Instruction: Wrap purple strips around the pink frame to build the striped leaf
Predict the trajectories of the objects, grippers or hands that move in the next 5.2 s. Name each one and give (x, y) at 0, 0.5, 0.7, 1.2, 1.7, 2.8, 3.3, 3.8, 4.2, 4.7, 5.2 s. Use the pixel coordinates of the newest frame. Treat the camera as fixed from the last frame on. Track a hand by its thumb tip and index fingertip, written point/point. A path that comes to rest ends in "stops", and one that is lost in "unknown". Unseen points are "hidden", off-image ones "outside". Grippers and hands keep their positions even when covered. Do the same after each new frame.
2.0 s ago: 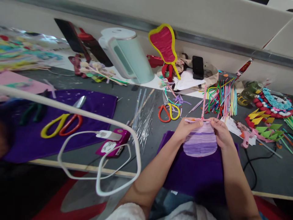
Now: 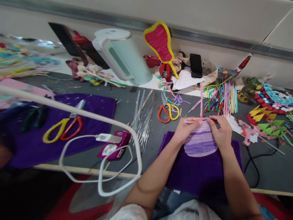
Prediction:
left hand: (204, 124)/(203, 123) (206, 127)/(204, 127) (205, 126)/(204, 126) (205, 126)/(204, 126) (206, 126)/(205, 126) (204, 125)/(203, 125) (205, 125)/(205, 122) (201, 119)/(199, 120) (199, 118)/(196, 121) (200, 120)/(197, 122) (198, 119)/(196, 121)
right hand: (209, 120)/(209, 119) (213, 124)/(210, 124) (212, 122)/(210, 123) (212, 123)/(210, 124) (211, 123)/(211, 124) (209, 121)/(210, 122) (214, 120)/(212, 125) (214, 119)/(214, 122) (212, 120)/(212, 121) (210, 124)/(207, 124) (209, 124)/(206, 122)

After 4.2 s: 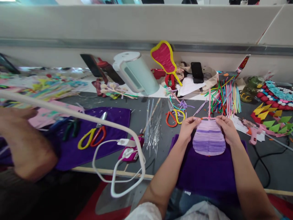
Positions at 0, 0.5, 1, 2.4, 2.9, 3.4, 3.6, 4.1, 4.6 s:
purple striped pipe-cleaner leaf with pink frame: (209, 137) (209, 139) (209, 140) (208, 144) stops
left hand: (202, 119)/(200, 122) (203, 121)/(201, 123) (201, 120)/(200, 122) (201, 124)/(201, 126) (202, 127)/(207, 126) (207, 126)/(204, 125) (205, 125)/(201, 127) (200, 121)/(200, 125) (202, 121)/(199, 124)
right hand: (215, 120)/(215, 121) (212, 124)/(211, 124) (212, 124)/(209, 122) (208, 127)/(206, 125) (210, 127)/(207, 125) (209, 126)/(206, 126) (208, 127)/(205, 126) (210, 125)/(207, 126) (210, 125)/(208, 126)

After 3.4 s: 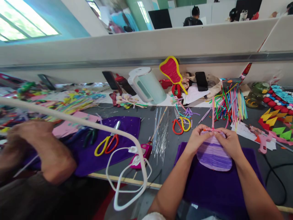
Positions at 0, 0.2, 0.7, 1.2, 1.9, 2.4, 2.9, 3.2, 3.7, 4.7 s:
left hand: (213, 133)/(209, 132) (211, 132)/(207, 134) (205, 128)/(206, 132) (207, 128)/(204, 131) (208, 131)/(208, 131) (208, 135)/(208, 135) (210, 133)/(210, 132) (209, 132)/(207, 133) (205, 130)/(205, 134) (207, 130)/(207, 132)

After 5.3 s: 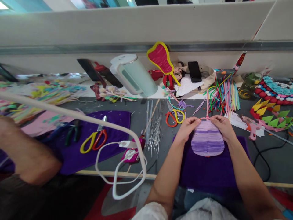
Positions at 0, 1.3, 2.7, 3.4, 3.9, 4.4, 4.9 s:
purple striped pipe-cleaner leaf with pink frame: (207, 137) (206, 123) (211, 140) (205, 132) (203, 128) stops
pale pinkish-lilac pipe cleaner strip: (198, 108) (198, 108) (198, 108) (197, 106) (217, 92) (212, 108) (212, 108)
left hand: (201, 120)/(200, 124) (199, 117)/(202, 115) (203, 127)/(211, 122) (195, 115)/(203, 114) (196, 115)/(200, 114) stops
right hand: (211, 119)/(210, 121) (216, 115)/(214, 116) (202, 112)/(201, 111) (201, 105)/(200, 107) (220, 90)/(221, 91) (218, 103)/(220, 105) (216, 105)/(218, 106)

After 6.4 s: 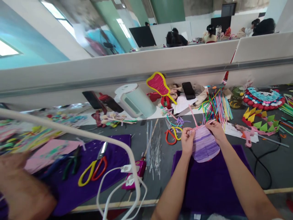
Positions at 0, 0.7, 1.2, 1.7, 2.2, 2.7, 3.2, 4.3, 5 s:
purple striped pipe-cleaner leaf with pink frame: (205, 144) (205, 144) (206, 144) (206, 144) (205, 143) (205, 144) (204, 146) (206, 149) (203, 146)
pale pinkish-lilac pipe cleaner strip: (201, 126) (201, 126) (201, 126) (200, 127) (200, 126) (199, 127) (197, 129) hidden (195, 129)
left hand: (194, 130)/(192, 131) (195, 131)/(194, 129) (194, 131)/(195, 130) (193, 131)/(193, 129) (193, 131)/(195, 129) (194, 133)/(196, 130) (195, 134)/(198, 131) (197, 136)/(199, 136) (193, 131)/(192, 133)
right hand: (206, 124)/(207, 124) (206, 124)/(207, 125) (207, 123)/(208, 125) (207, 123)/(207, 125) (208, 122)/(209, 123) (203, 127)/(200, 127) (198, 132)/(194, 132) (197, 136)/(194, 137) (207, 123)/(205, 125)

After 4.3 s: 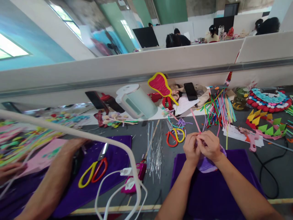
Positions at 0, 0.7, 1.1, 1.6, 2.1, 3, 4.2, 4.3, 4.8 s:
purple striped pipe-cleaner leaf with pink frame: (209, 154) (206, 149) (207, 150) (208, 150) (207, 150) (204, 148) (203, 152) stops
left hand: (199, 139)/(201, 139) (196, 134)/(194, 135) (197, 134)/(195, 137) (200, 136)/(197, 139) (198, 135)/(194, 139) (197, 135)/(195, 134) (197, 136)/(195, 140) (198, 136)/(195, 140) (198, 135)/(197, 138)
right hand: (200, 140)/(196, 140) (210, 126)/(208, 128) (206, 127)/(206, 128) (205, 130)/(204, 130) (204, 131)/(204, 131) (202, 132)/(203, 132) (202, 131)/(205, 132) (203, 131)/(206, 132) (203, 130)/(208, 127)

